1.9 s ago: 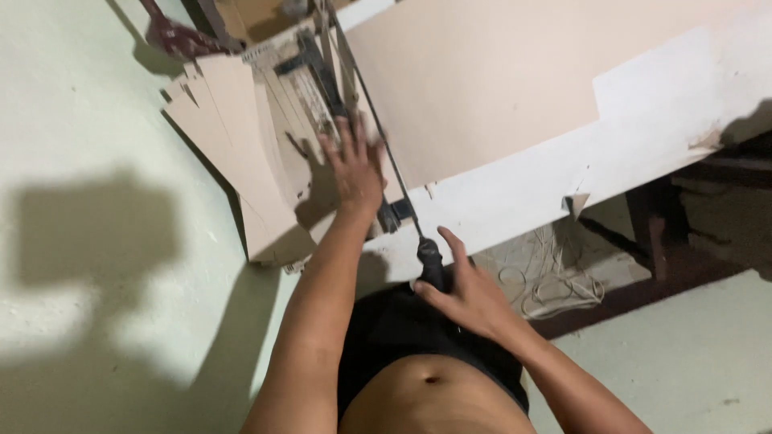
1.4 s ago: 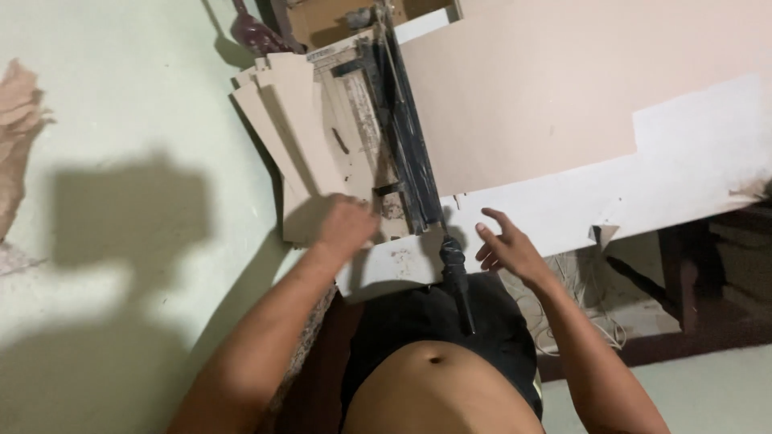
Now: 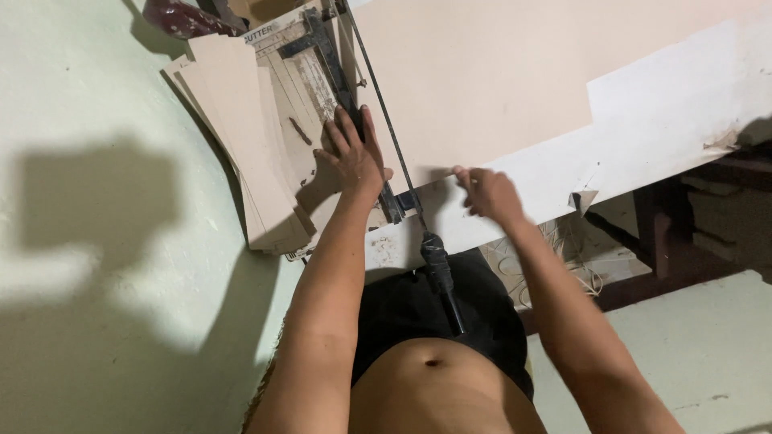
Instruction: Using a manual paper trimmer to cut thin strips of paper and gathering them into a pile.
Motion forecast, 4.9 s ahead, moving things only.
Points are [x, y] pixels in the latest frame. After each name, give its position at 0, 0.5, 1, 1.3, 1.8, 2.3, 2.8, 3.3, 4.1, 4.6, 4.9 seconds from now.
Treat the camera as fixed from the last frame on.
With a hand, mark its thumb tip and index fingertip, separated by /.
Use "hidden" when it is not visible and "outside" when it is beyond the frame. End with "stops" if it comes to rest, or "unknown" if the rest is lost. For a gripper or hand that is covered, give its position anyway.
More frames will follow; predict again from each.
paper trimmer blade arm with black handle: [405, 175] [402, 150] [406, 171] [406, 171] [406, 171] [405, 157] [409, 165] [409, 172] [409, 172] [404, 151] [410, 153]
beige paper sheet: [468, 75] [475, 71] [475, 71] [484, 100] [462, 84] [462, 83] [462, 83] [473, 88] [449, 89] [459, 86] [459, 86]
beige paper strip: hidden [368, 100] [333, 122] [251, 135] hidden hidden hidden hidden hidden hidden hidden
beige paper strip: hidden hidden hidden hidden hidden hidden [373, 115] [260, 135] hidden hidden hidden
left hand: [388, 175]/[363, 110] [388, 172]/[363, 110] [388, 209]/[380, 217] [305, 203]/[315, 205] [398, 168]/[365, 106] [389, 169]/[366, 106] [396, 184]/[403, 167] [309, 215]/[310, 208] [390, 168]/[365, 105] [390, 168]/[367, 107] [394, 169]/[373, 109]
right hand: [455, 180]/[458, 190] [428, 256]/[435, 212] [481, 175]/[501, 173] [503, 162]/[508, 174] [473, 158]/[466, 179] [428, 266]/[437, 220] [455, 268]/[453, 228] [508, 150]/[507, 162] [457, 185]/[459, 194] [437, 254]/[438, 210] [436, 263]/[444, 214]

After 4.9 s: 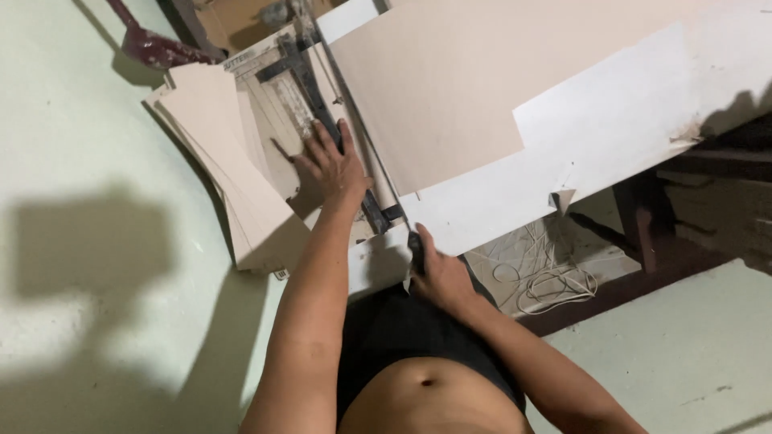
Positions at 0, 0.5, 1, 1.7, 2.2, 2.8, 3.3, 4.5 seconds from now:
beige paper sheet: [426, 99] [426, 99] [413, 103] [407, 101] [407, 101] [420, 102] [394, 101] [404, 98]
beige paper strip: [350, 123] [284, 161] hidden hidden hidden hidden hidden hidden
beige paper strip: hidden hidden hidden hidden [347, 127] [236, 160] hidden hidden
left hand: [369, 182]/[343, 127] [344, 230]/[346, 234] [353, 186]/[340, 150] [370, 184]/[339, 126] [362, 193]/[361, 154] [303, 234]/[298, 221] [374, 179]/[340, 127] [393, 192]/[386, 201]
right hand: [416, 270]/[419, 221] [457, 185]/[458, 188] [438, 178]/[435, 193] [397, 296]/[415, 233] [417, 286]/[437, 223] [463, 155]/[464, 165] [433, 171]/[432, 180] [431, 226]/[421, 223]

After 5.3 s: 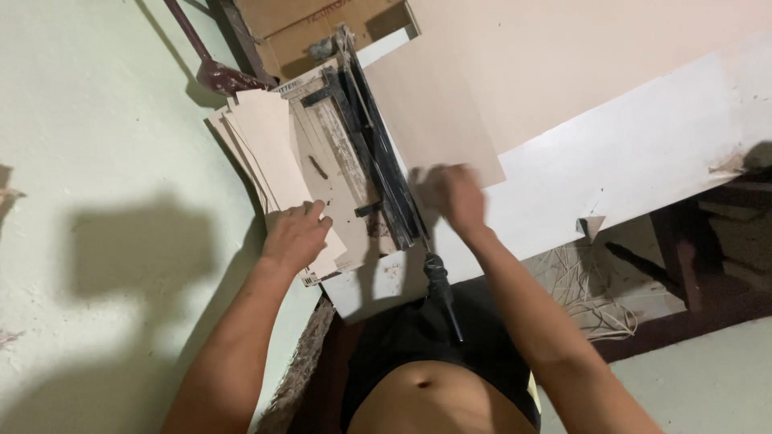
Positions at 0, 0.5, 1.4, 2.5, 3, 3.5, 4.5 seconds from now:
beige paper sheet: [433, 123] [436, 121] [424, 152] [413, 136] [422, 134] [420, 131] [404, 142]
beige paper strip: hidden hidden hidden hidden [383, 149] [300, 175] hidden
left hand: [322, 238]/[324, 228] [372, 217]/[371, 199] [377, 202]/[370, 184] [398, 205]/[374, 152] [411, 188]/[405, 164] [346, 252]/[342, 238] [399, 195]/[378, 163]
right hand: [438, 188]/[440, 178] [483, 170]/[485, 149] [476, 190]/[478, 169] [426, 289]/[437, 245] [418, 292]/[439, 244] [449, 193]/[480, 172] [447, 181]/[451, 165]

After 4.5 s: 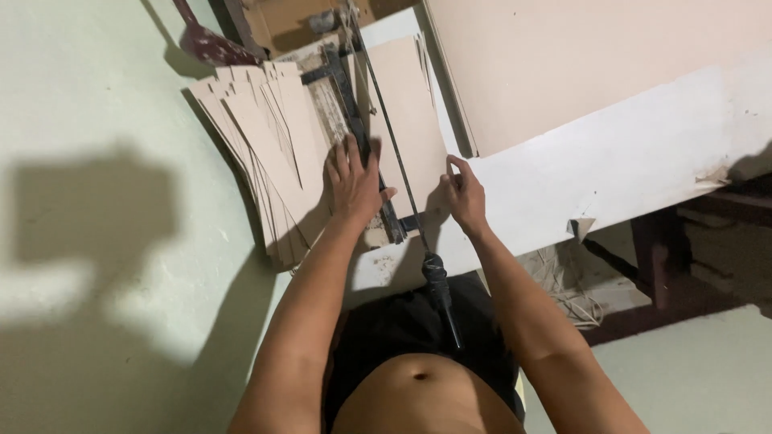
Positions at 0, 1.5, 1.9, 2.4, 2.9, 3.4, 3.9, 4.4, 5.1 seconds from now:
paper trimmer blade arm with black handle: [410, 195] [410, 195] [410, 195] [410, 195] [410, 195] [410, 195] [406, 172] [411, 190] [411, 190]
beige paper sheet: [404, 133] [412, 125] [409, 116] [419, 151] [393, 131] [399, 133] [409, 131] [406, 125] [413, 130]
beige paper strip: hidden [372, 132] [290, 165] hidden hidden hidden hidden hidden hidden
beige paper strip: hidden hidden hidden hidden hidden hidden [380, 132] [361, 156] [311, 136]
left hand: [396, 189]/[375, 153] [404, 199]/[398, 206] [323, 227]/[328, 226] [353, 213]/[357, 195] [393, 182]/[373, 141] [392, 187]/[367, 134] [393, 191]/[372, 130] [390, 230]/[388, 229] [349, 216]/[353, 198]
right hand: [445, 176]/[449, 159] [432, 236]/[436, 224] [417, 168]/[450, 142] [452, 178]/[449, 157] [425, 157]/[421, 139] [435, 208]/[441, 183] [427, 272]/[434, 234] [430, 199]/[438, 196] [429, 163]/[435, 159]

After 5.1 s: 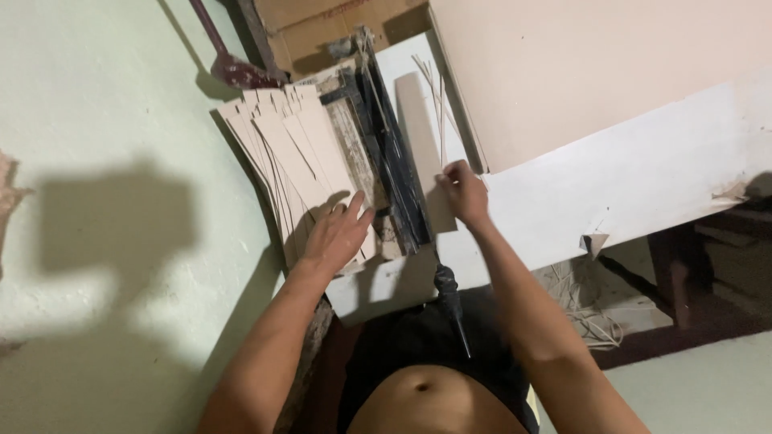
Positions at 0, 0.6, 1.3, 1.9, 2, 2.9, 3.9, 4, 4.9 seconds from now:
paper trimmer blade arm with black handle: [423, 207] [423, 207] [423, 207] [420, 191] [422, 202] [424, 186] stops
beige paper sheet: [425, 151] [395, 154] [399, 158] [399, 160] [398, 161] hidden hidden hidden hidden
pile of beige paper strips: [292, 175] [292, 175] [292, 175] [292, 175] [292, 175] [296, 182] [304, 191] [305, 193] [330, 254]
left hand: [363, 232]/[367, 215] [396, 201]/[391, 178] [404, 207]/[383, 155] [407, 208]/[388, 152] [409, 209]/[393, 159] [306, 209]/[292, 195] [292, 214]/[272, 224] [293, 219]/[277, 228] [323, 280]/[315, 283]
right hand: [439, 182]/[446, 178] [418, 184]/[416, 179] [441, 209]/[436, 194] [442, 291]/[449, 249] [434, 307]/[453, 257] [365, 240]/[362, 203] [306, 202]/[332, 189] [308, 204]/[336, 193] [336, 273]/[364, 253]

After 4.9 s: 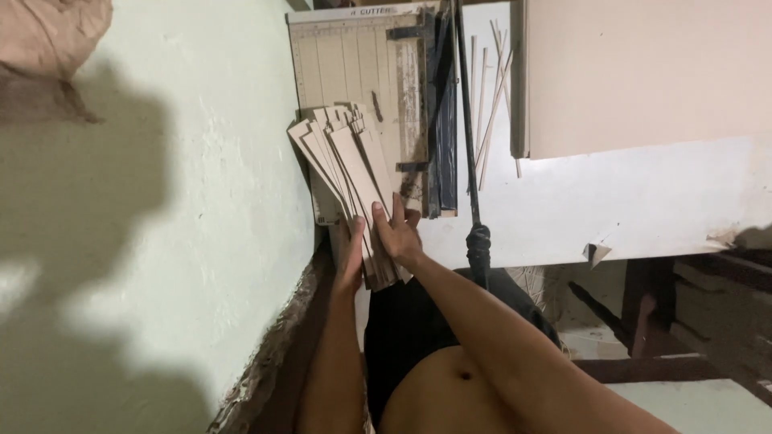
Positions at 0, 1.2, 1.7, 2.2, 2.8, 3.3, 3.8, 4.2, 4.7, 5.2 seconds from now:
pile of beige paper strips: [356, 190] [341, 116] [341, 117] [351, 120] [345, 116] [353, 110] [353, 101] [349, 91] [358, 95] [351, 99]
left hand: [366, 201]/[342, 210] [375, 165]/[324, 140] [360, 152]/[309, 145] [357, 139]/[311, 134] [353, 140]/[313, 127] [387, 154]/[326, 124] [372, 159]/[334, 137] [376, 136]/[329, 126] [372, 142]/[337, 135] [374, 138]/[321, 125]
right hand: [373, 202]/[396, 196] [370, 137]/[388, 130] [376, 141]/[391, 148] [373, 138]/[388, 145] [358, 124]/[387, 128] [365, 135]/[387, 126] [320, 132]/[302, 83] [327, 128]/[303, 85] [333, 133]/[309, 95] [329, 127]/[311, 91]

